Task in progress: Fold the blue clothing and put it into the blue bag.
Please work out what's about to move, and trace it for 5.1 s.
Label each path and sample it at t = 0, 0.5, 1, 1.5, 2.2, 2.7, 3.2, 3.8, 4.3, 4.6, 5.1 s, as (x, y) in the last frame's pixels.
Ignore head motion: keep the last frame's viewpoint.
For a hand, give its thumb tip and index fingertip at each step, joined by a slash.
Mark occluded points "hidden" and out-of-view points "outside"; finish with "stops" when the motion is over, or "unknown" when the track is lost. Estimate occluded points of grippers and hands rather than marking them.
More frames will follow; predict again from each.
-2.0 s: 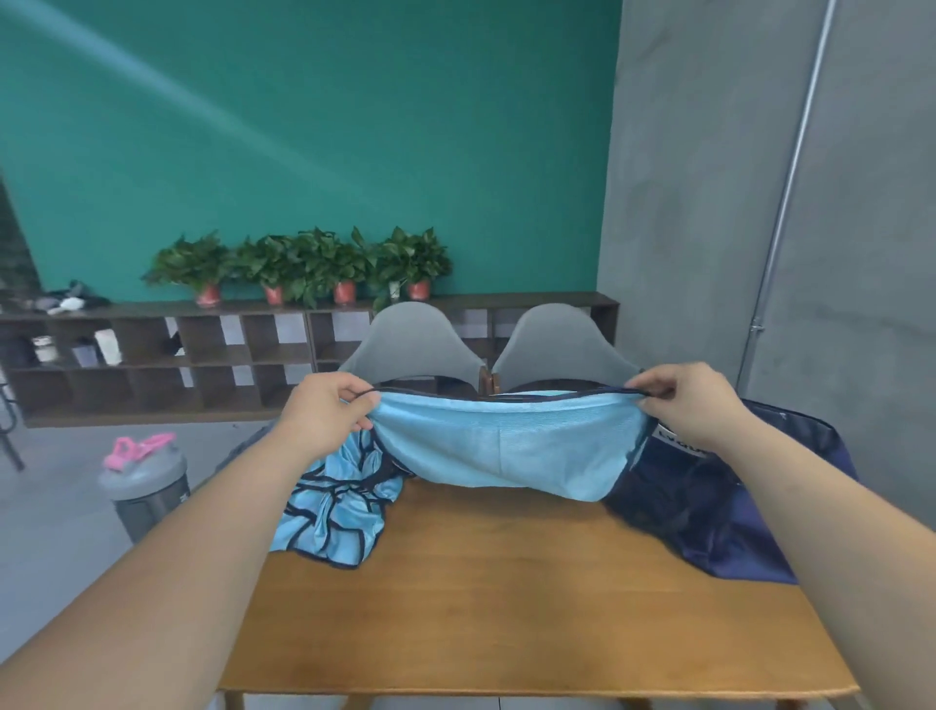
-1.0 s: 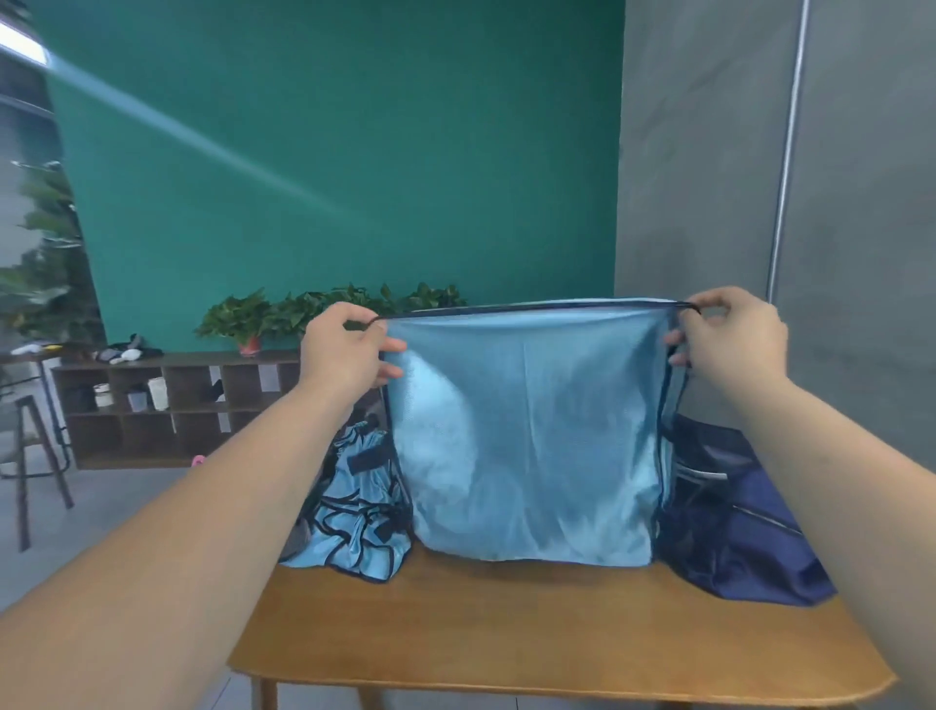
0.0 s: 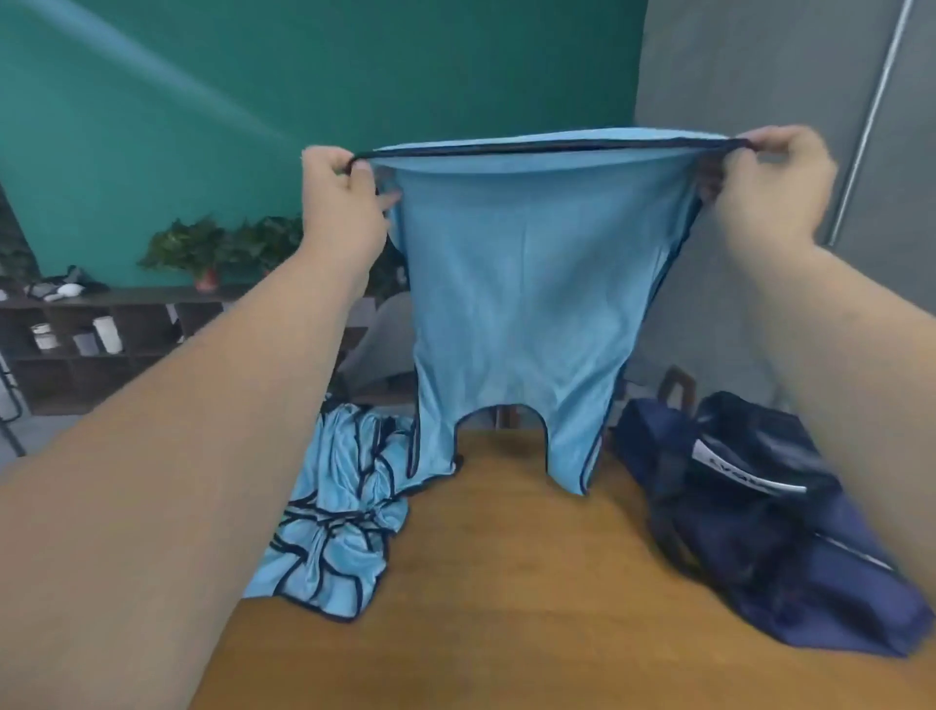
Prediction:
light blue sports vest with black trim: (526, 285) (519, 464) (513, 508) (514, 508) (516, 511) (515, 536) (522, 534) (520, 551) (521, 555) (526, 574) (537, 593)
left hand: (354, 175)/(356, 172) (410, 501)/(404, 499) (393, 592)/(408, 582) (402, 574)/(399, 572) (387, 578)/(388, 570) (360, 596)/(362, 586) (357, 561)/(361, 559) (374, 587)/(375, 574) (369, 586)/(368, 580) (355, 616)/(360, 604) (418, 565)/(415, 569)
right hand: (745, 161)/(743, 144) (648, 500)/(647, 494) (622, 596)/(611, 579) (623, 581)/(620, 570) (658, 582)/(658, 573) (697, 601)/(676, 589) (705, 569)/(696, 564) (676, 604)/(658, 574) (682, 600)/(680, 585) (728, 611)/(715, 597) (655, 571)/(654, 560)

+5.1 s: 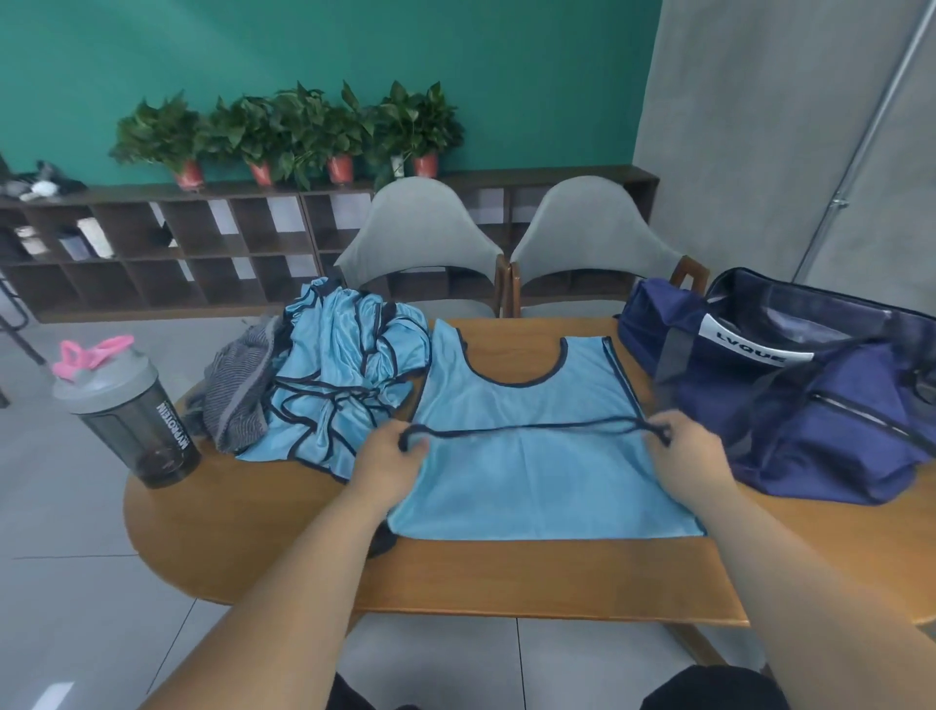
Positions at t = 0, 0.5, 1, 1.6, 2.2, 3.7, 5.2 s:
light blue sports vest with black trim: (535, 454) (542, 481) (536, 490) (544, 502) (549, 530) (565, 530) (549, 530)
left hand: (422, 430)/(419, 434) (402, 417)/(401, 434) (414, 450)/(423, 431) (428, 445)/(421, 430) (407, 415)/(424, 376) (467, 431)/(450, 399) (427, 440)/(427, 428)
right hand: (651, 434)/(650, 425) (676, 432)/(678, 427) (660, 464)/(642, 439) (666, 460)/(650, 431) (461, 436)/(454, 409) (475, 430)/(474, 422) (648, 454)/(638, 427)

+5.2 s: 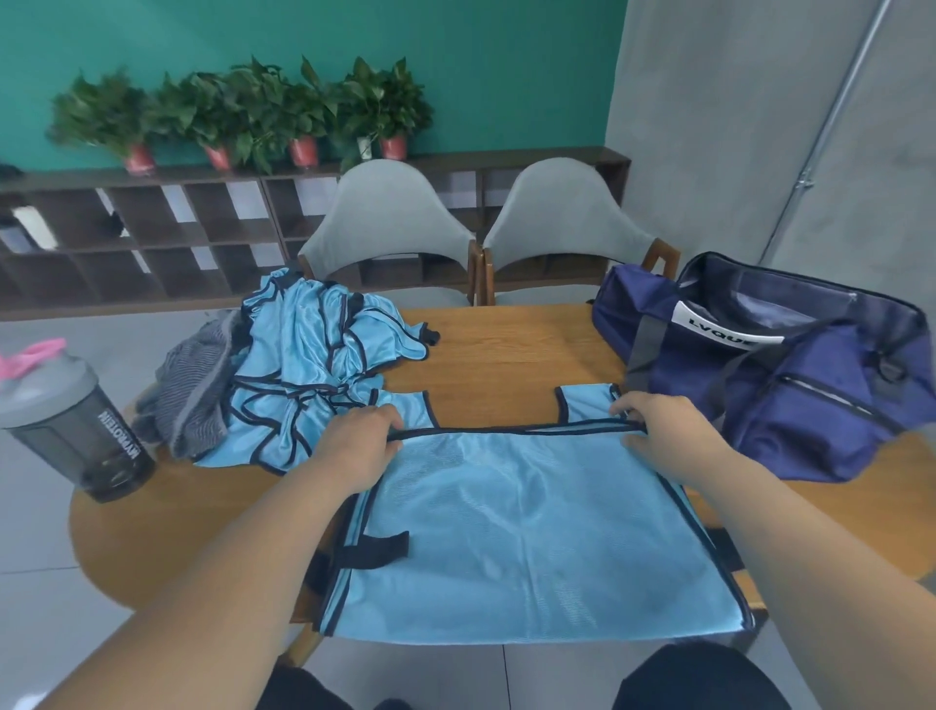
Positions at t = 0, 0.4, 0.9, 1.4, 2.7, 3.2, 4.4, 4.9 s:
light blue sports vest with black trim: (526, 524) (523, 524) (516, 516) (501, 485) (512, 496) (515, 496) (546, 507) (519, 517)
left hand: (400, 437)/(399, 425) (377, 423)/(386, 417) (359, 427)/(371, 420) (358, 403)/(384, 395) (471, 464)/(427, 426) (450, 439)/(417, 400) (379, 519)/(392, 484) (302, 533)/(310, 524)
right hand: (624, 443)/(614, 417) (636, 415)/(633, 417) (643, 416)/(643, 413) (620, 404)/(603, 389) (560, 444)/(582, 412) (570, 426)/(593, 397) (411, 532)/(420, 473) (404, 531)/(413, 476)

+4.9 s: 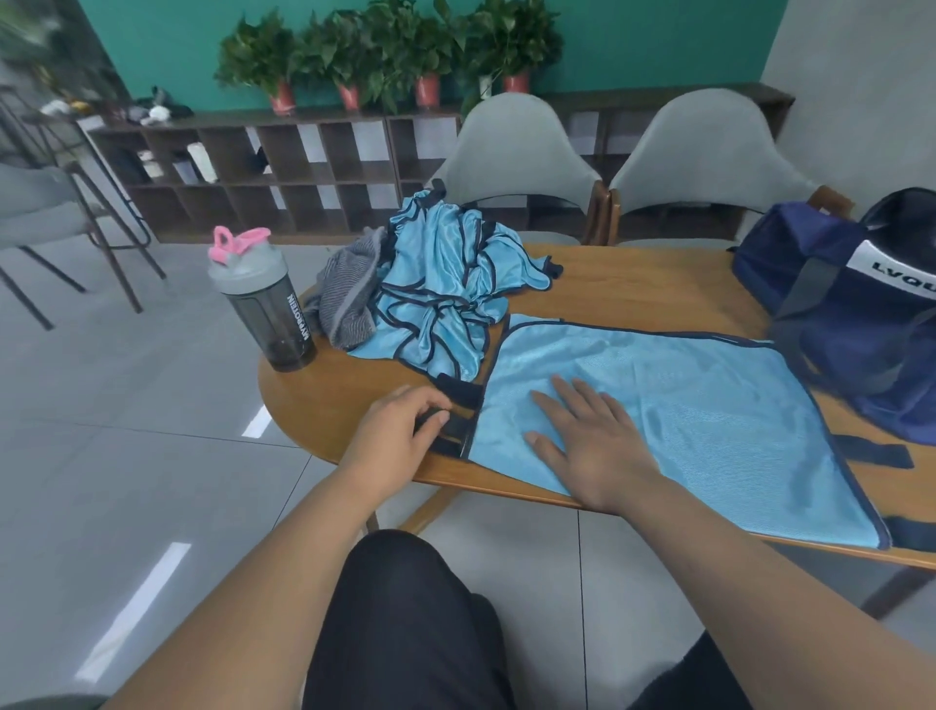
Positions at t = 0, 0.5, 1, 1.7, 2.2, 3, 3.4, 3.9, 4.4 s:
light blue sports vest with black trim: (658, 425) (658, 425) (661, 415) (661, 415) (633, 415) (714, 403) (643, 385) (568, 406) (583, 396)
left hand: (443, 415)/(449, 409) (423, 402)/(424, 382) (573, 398)/(556, 363) (635, 417)/(618, 370) (800, 509)/(793, 460) (831, 489)/(846, 469) (687, 398)/(682, 385) (493, 404)/(492, 399) (491, 383)/(473, 378)
right hand: (532, 428)/(539, 386) (533, 430)/(539, 386) (600, 414)/(610, 379) (699, 412)/(721, 380) (778, 390)/(763, 370) (821, 336)/(811, 328) (752, 283)/(745, 285) (578, 306)/(580, 302) (630, 352)/(609, 338)

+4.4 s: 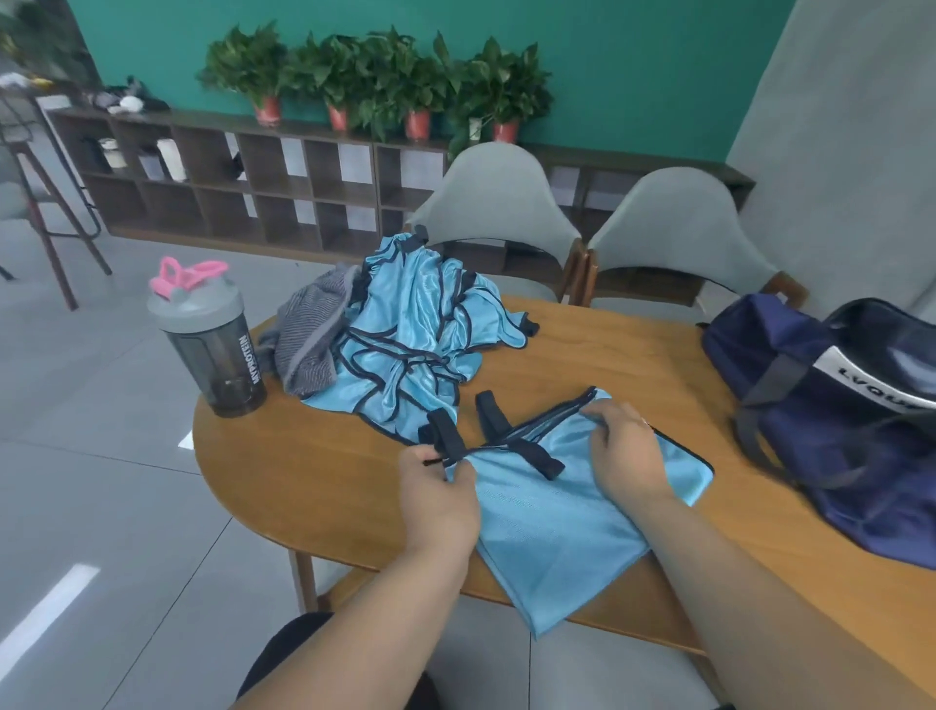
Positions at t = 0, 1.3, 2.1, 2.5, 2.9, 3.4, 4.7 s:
light blue sports vest with black trim: (563, 501) (621, 474) (618, 462) (616, 457) (626, 459) (617, 454) (639, 458)
left hand: (460, 456)/(440, 449) (562, 458)/(548, 408) (583, 458)/(552, 402) (566, 446)/(542, 399) (571, 448)/(552, 393) (623, 504)/(615, 444) (654, 577)/(691, 554)
right hand: (606, 430)/(584, 412) (613, 453)/(617, 417) (603, 448)/(607, 414) (594, 423)/(586, 390) (659, 444)/(656, 411) (688, 443)/(689, 428) (707, 448)/(721, 432)

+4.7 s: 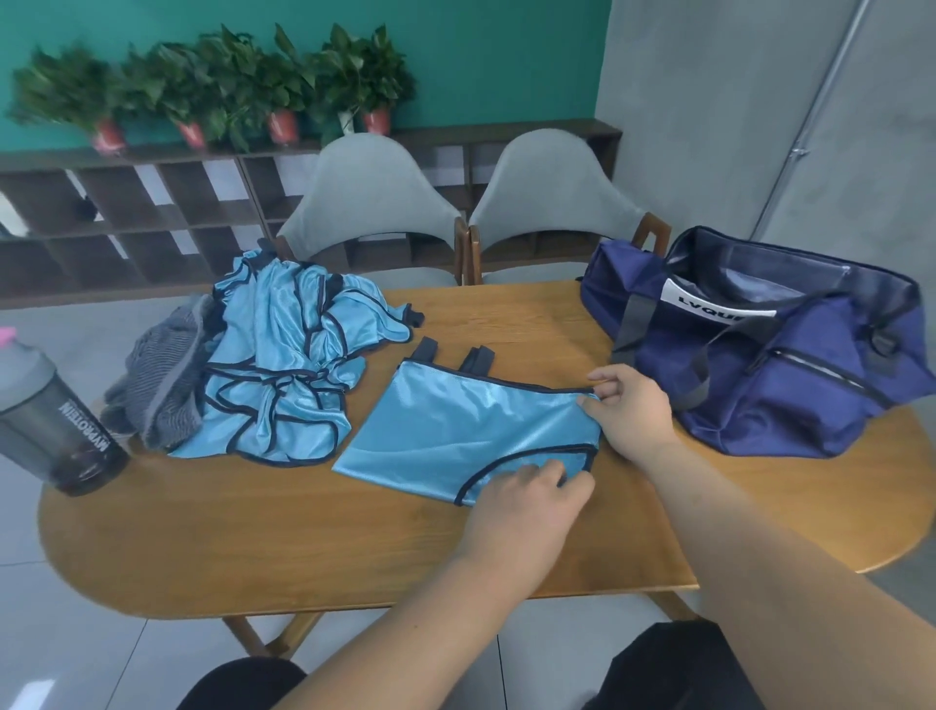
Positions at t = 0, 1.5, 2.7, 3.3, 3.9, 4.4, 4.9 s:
light blue sports vest with black trim: (475, 432) (451, 436) (455, 425) stops
left hand: (543, 533)/(571, 502) (397, 470)/(402, 459) (443, 435)/(422, 395) (409, 454)/(419, 420) (425, 496)/(418, 472) (425, 496)/(419, 471) (410, 477)/(415, 465)
right hand: (580, 397)/(589, 378) (435, 376)/(430, 365) (480, 465)/(488, 411) (492, 476)/(491, 426) (510, 473)/(500, 458) (504, 479)/(497, 467) (494, 493)/(496, 465)

